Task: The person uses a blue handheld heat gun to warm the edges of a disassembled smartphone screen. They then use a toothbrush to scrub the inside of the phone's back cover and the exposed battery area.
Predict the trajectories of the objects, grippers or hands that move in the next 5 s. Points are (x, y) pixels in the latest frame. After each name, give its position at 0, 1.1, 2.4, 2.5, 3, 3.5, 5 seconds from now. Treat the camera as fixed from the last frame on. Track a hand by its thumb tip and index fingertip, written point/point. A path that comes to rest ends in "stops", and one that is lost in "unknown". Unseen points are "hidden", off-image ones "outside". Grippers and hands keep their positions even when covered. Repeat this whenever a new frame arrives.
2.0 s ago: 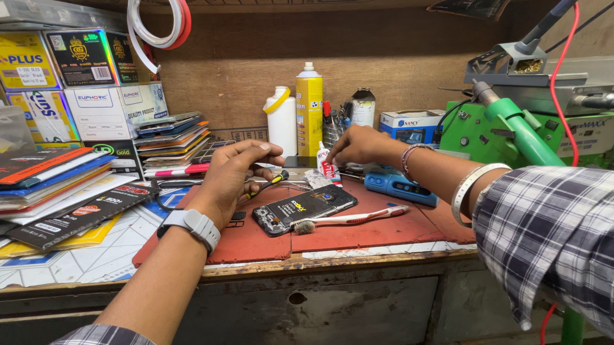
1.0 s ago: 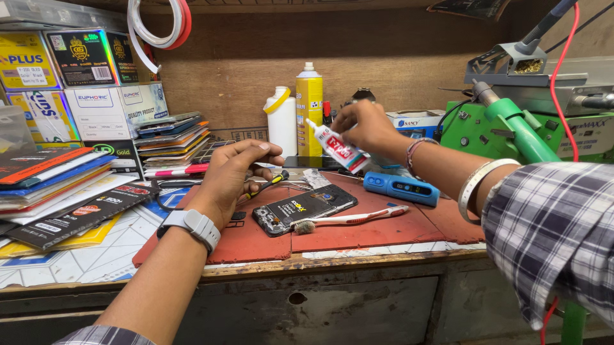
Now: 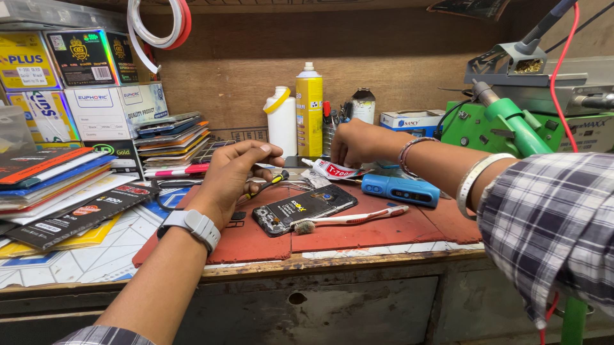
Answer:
green-handled thin tool: hidden (301, 142) (276, 146) (275, 143) (275, 144) (293, 157) (373, 135)
left hand: (266, 148)/(279, 154) (281, 160)/(285, 148) (259, 145)/(261, 137) (255, 139)/(258, 132) (255, 138)/(260, 123) (270, 145)/(272, 136) (267, 145)/(272, 142)
right hand: (352, 164)/(336, 161) (322, 101)/(316, 95) (323, 145)/(321, 150) (322, 146)/(319, 151) (313, 167)/(312, 161) (299, 167)/(298, 159) (361, 120)/(357, 112)

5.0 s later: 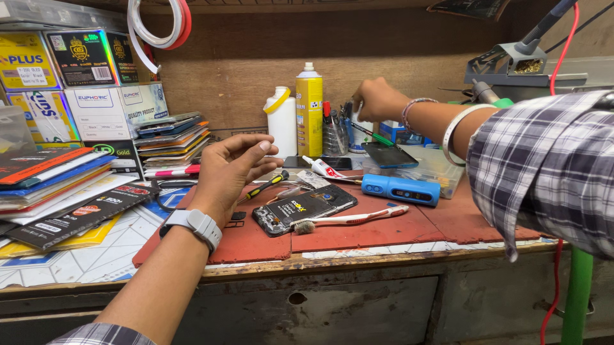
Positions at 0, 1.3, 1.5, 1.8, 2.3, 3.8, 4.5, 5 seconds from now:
green-handled thin tool: (372, 134) (356, 84) (339, 103) (339, 103) hidden (332, 84) (333, 114) (332, 115)
right hand: (360, 120)/(357, 112) (358, 81)/(354, 68) (352, 84)/(348, 68) (343, 85)/(337, 79) (326, 137)/(314, 133) (335, 81)/(327, 61) (337, 102)/(329, 96) (306, 166)/(303, 166)

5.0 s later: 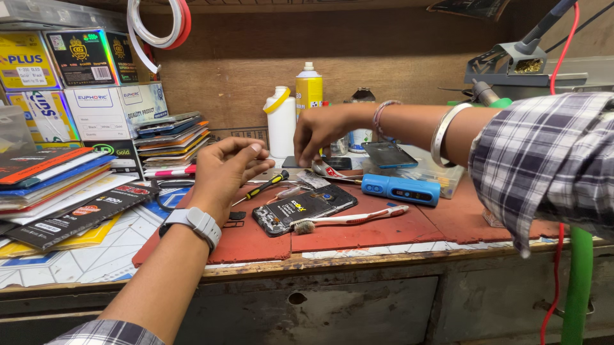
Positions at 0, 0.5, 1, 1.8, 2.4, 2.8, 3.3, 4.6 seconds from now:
white and red glue tube: (328, 171) (328, 171) (328, 171) (335, 164) (340, 166) stops
red and white toothbrush: (350, 218) (350, 218) (350, 218) (350, 218) (350, 218) (350, 218) (369, 124) (427, 155)
crumpled white wipe: (313, 179) (312, 181) (313, 167) (308, 178) stops
left hand: (256, 145)/(262, 146) (248, 144)/(253, 144) (244, 149)/(251, 146) (247, 147)/(252, 144) (247, 147)/(255, 145) (258, 150)/(264, 150) (262, 152)/(269, 152) (264, 154)/(270, 154)
right hand: (305, 165)/(303, 165) (303, 181)/(309, 176) (304, 155)/(303, 155) (334, 174)/(345, 158) (374, 190)/(378, 174) (364, 190)/(362, 173) (367, 123)/(375, 122) (368, 162)/(394, 149)

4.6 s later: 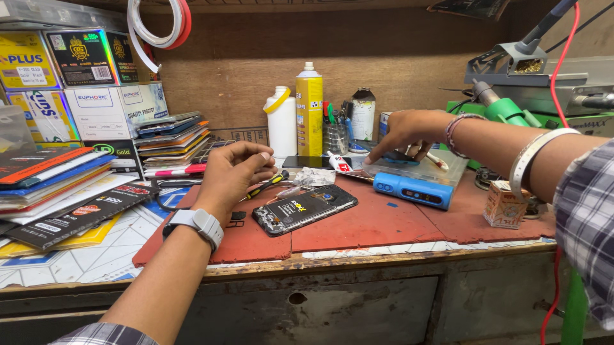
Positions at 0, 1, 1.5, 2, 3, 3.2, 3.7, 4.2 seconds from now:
yellow and black screwdriver: (264, 186) (271, 167) (289, 144) (320, 149) (343, 143) hidden hidden hidden
dark blue-edged phone panel: (395, 158) (302, 163) (303, 172) stops
crumpled white wipe: (313, 177) (313, 177) hidden hidden hidden hidden (325, 178) (325, 174)
left hand: (265, 154)/(271, 154) (259, 176)/(259, 172) (274, 154)/(276, 144) (289, 173)/(289, 159) (276, 162)/(277, 159) (285, 170)/(288, 168) (309, 178)/(323, 173) (307, 168)/(324, 164)
right hand: (369, 163)/(395, 149) (317, 171)/(311, 157) (305, 139)/(300, 138) (344, 128)/(343, 139) (352, 135)/(353, 131) (367, 147)/(359, 137) (356, 165)/(349, 157) (345, 170)/(341, 162)

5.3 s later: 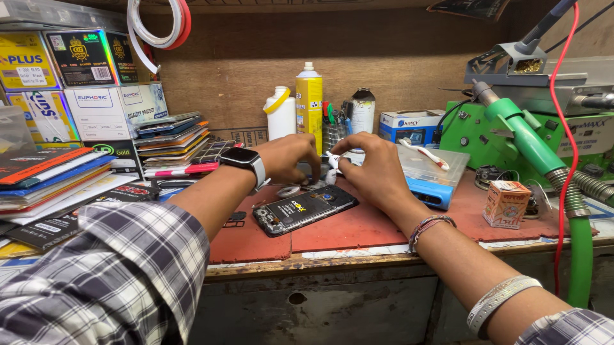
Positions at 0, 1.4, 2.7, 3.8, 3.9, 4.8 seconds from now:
crumpled white wipe: (330, 168) (338, 146) (334, 196) (318, 186) stops
left hand: (301, 181)/(314, 178) (322, 139)/(323, 138) (302, 180)/(300, 176) (303, 183)/(301, 177) (302, 184)/(301, 179) (305, 188)/(305, 183)
right hand: (342, 158)/(336, 151) (337, 155)/(331, 147) (342, 190)/(349, 189) (336, 190)/(325, 184) stops

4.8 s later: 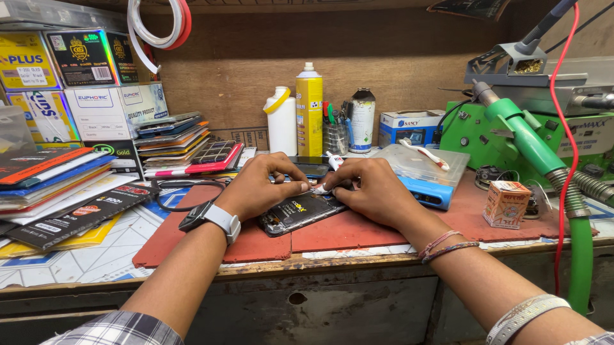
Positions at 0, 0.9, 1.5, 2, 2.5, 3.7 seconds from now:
crumpled white wipe: (319, 189) (325, 189) (328, 189) (328, 191) (323, 189) (304, 202)
left hand: (306, 189)/(305, 184) (307, 190)/(306, 185) (308, 192)/(306, 186) (307, 191)/(305, 187) (307, 190)/(306, 185) (291, 207)/(291, 200)
right hand: (337, 191)/(325, 184) (337, 187)/(335, 185) (340, 193)/(332, 188) (341, 193)/(334, 189) (338, 190)/(329, 186) (317, 202)/(317, 194)

